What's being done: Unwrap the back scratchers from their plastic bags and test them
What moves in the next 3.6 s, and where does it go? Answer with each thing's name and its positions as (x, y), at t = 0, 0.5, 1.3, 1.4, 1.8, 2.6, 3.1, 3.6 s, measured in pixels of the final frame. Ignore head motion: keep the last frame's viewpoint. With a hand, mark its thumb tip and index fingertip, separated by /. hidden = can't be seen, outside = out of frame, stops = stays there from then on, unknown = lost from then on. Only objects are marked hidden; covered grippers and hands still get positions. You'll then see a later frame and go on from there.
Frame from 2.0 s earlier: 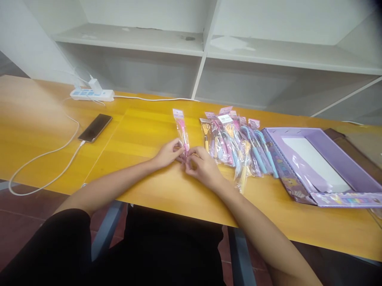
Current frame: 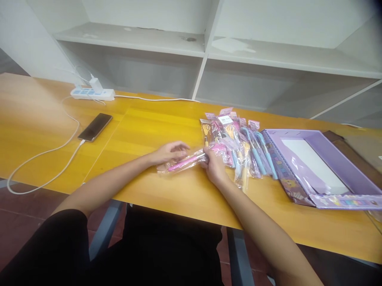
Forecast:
pink back scratcher with metal shaft: (199, 156) (210, 150) (207, 153) (207, 153) (208, 152) (211, 154) (215, 150) (212, 154)
pink handle grip: (178, 165) (186, 148) (184, 152) (185, 151) (185, 149) (189, 154) (192, 151) (189, 155)
clear plastic bag: (194, 159) (201, 150) (198, 153) (199, 153) (200, 152) (203, 154) (209, 151) (212, 154)
small purple label card: (232, 145) hidden hidden hidden hidden hidden (251, 154) (250, 157)
left hand: (186, 152)/(188, 150) (173, 151)/(173, 150) (174, 154)/(173, 153) (174, 154)/(172, 154) (173, 151)/(169, 151) (178, 156)/(172, 157) (178, 154)/(173, 155) (181, 159)/(172, 160)
right hand: (203, 145)/(211, 159) (215, 141)/(216, 159) (200, 146)/(209, 161) (202, 145)/(212, 160) (203, 145)/(215, 159) (201, 146)/(212, 158) (207, 144)/(218, 157) (200, 147)/(210, 163)

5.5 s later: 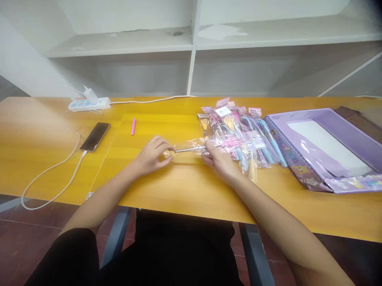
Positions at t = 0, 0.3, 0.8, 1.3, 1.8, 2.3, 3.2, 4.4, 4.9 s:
pink back scratcher with metal shaft: (200, 148) (198, 151) (197, 145) (199, 147) (200, 146) (199, 143) (146, 126) stops
clear plastic bag: (209, 145) (208, 149) (205, 142) (205, 144) (205, 143) (206, 141) (205, 149) (209, 203) (208, 203)
small purple label card: (255, 141) (249, 148) (246, 133) hidden hidden hidden (243, 133) (184, 164) (183, 163)
left hand: (172, 156)/(175, 151) (175, 159)/(175, 151) (167, 150)/(168, 142) (172, 160)/(170, 152) (171, 154)/(164, 153) (170, 150)/(171, 148) (144, 137)/(139, 141) (180, 172)/(185, 162) (178, 169)/(183, 163)
right hand: (205, 139)/(217, 160) (202, 144)/(207, 161) (236, 124)/(232, 142) (230, 125)/(231, 140) (232, 124)/(232, 140) (233, 123)/(230, 140) (237, 122)/(231, 135) (183, 170)/(178, 169) (184, 170)/(178, 168)

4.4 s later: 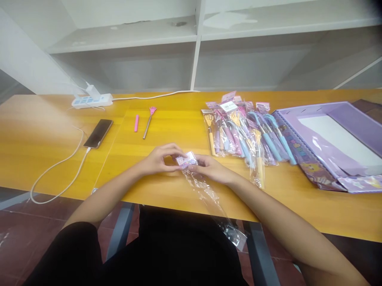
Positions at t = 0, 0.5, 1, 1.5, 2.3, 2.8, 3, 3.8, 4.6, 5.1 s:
clear plastic bag: (212, 200) (212, 201) (206, 210) (210, 212) (204, 210) (203, 210) (204, 210) (208, 209) (206, 201) (206, 202)
small purple label card: (187, 160) (186, 160) (184, 164) (182, 169) (182, 169) (182, 169) (182, 168) (177, 166) (182, 159) (178, 158)
left hand: (183, 169)/(188, 159) (180, 166)/(186, 160) (184, 165)/(187, 163) (183, 168)/(186, 167) (183, 169)/(183, 169) (179, 169)/(180, 170) (177, 170)/(179, 171) (168, 157)/(167, 155) (178, 159)/(179, 156) (177, 155)/(175, 155)
right hand: (186, 167)/(181, 166) (187, 167)/(180, 165) (184, 167)/(182, 174) (183, 174)/(176, 178) (183, 173)/(177, 178) (182, 174)/(181, 180) (182, 175)/(182, 181) (185, 171)/(183, 177) (187, 166)/(181, 167) (188, 164)/(181, 166)

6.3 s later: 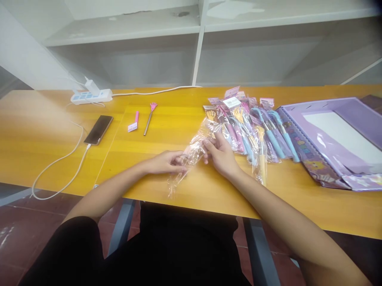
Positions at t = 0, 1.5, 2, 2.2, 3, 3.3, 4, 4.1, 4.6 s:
clear plastic bag: (192, 153) (189, 149) (123, 100) (133, 104) (136, 114) (139, 115) stops
small purple label card: (133, 127) (133, 127) (133, 127) (133, 127) (133, 127) (133, 127) (140, 134) (141, 136) (177, 148)
left hand: (188, 171)/(192, 163) (176, 163)/(179, 160) (123, 114)/(123, 118) (130, 114)/(130, 119) (132, 128)/(129, 125) (134, 127)/(132, 124) (143, 141)/(143, 133) (143, 145)/(141, 140) (180, 170)/(181, 148)
right hand: (203, 140)/(203, 129) (208, 136)/(211, 122) (202, 143)/(204, 127) (202, 143)/(203, 128) (201, 145)/(201, 131) (200, 147)/(199, 133) (198, 149)/(196, 136) (198, 149)/(196, 136) (195, 152)/(191, 139)

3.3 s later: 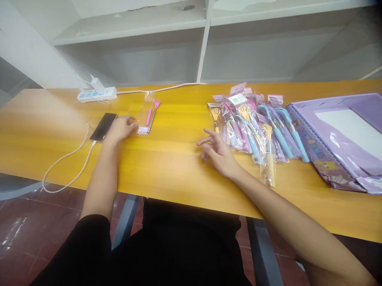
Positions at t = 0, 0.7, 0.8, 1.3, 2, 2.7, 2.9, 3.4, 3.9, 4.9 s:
small purple label card: (143, 130) (143, 131) (143, 133) (175, 144) (178, 103) (188, 112) (187, 109) stops
yellow back scratcher in plastic bag: hidden hidden hidden hidden hidden hidden hidden hidden (350, 103) (217, 135)
left hand: (137, 125)/(136, 122) (146, 138)/(146, 131) (146, 142)/(144, 137) (183, 167)/(184, 145) (180, 115)/(180, 108) (192, 115)/(190, 108) (188, 112)/(189, 108) (191, 120)/(195, 119) (188, 152)/(192, 147) (188, 160)/(190, 144)
right hand: (203, 144)/(203, 131) (201, 146)/(199, 134) (201, 147)/(199, 134) (197, 150)/(194, 136) (196, 152)/(191, 140) (216, 136)/(208, 130) (240, 122)/(241, 115) (245, 123)/(249, 119) (324, 110)/(307, 97) (217, 130)/(212, 135)

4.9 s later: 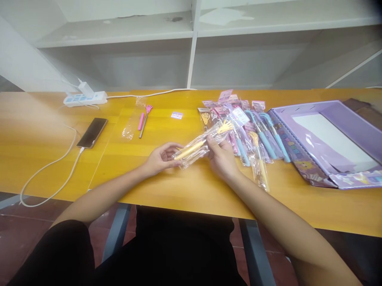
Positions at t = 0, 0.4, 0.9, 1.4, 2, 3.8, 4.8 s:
yellow back scratcher in plastic bag: (207, 140) (207, 141) (208, 140) (210, 139) (213, 138) (206, 147) (208, 149)
left hand: (181, 165)/(182, 149) (179, 162)/(180, 149) (177, 157)/(177, 150) (177, 153)/(177, 154) (177, 157)/(177, 159) (175, 154)/(174, 153) (177, 157)/(170, 161)
right hand: (207, 136)/(203, 140) (210, 135)/(205, 139) (211, 134)/(207, 139) (209, 136)/(206, 138) (217, 130)/(217, 135) unknown

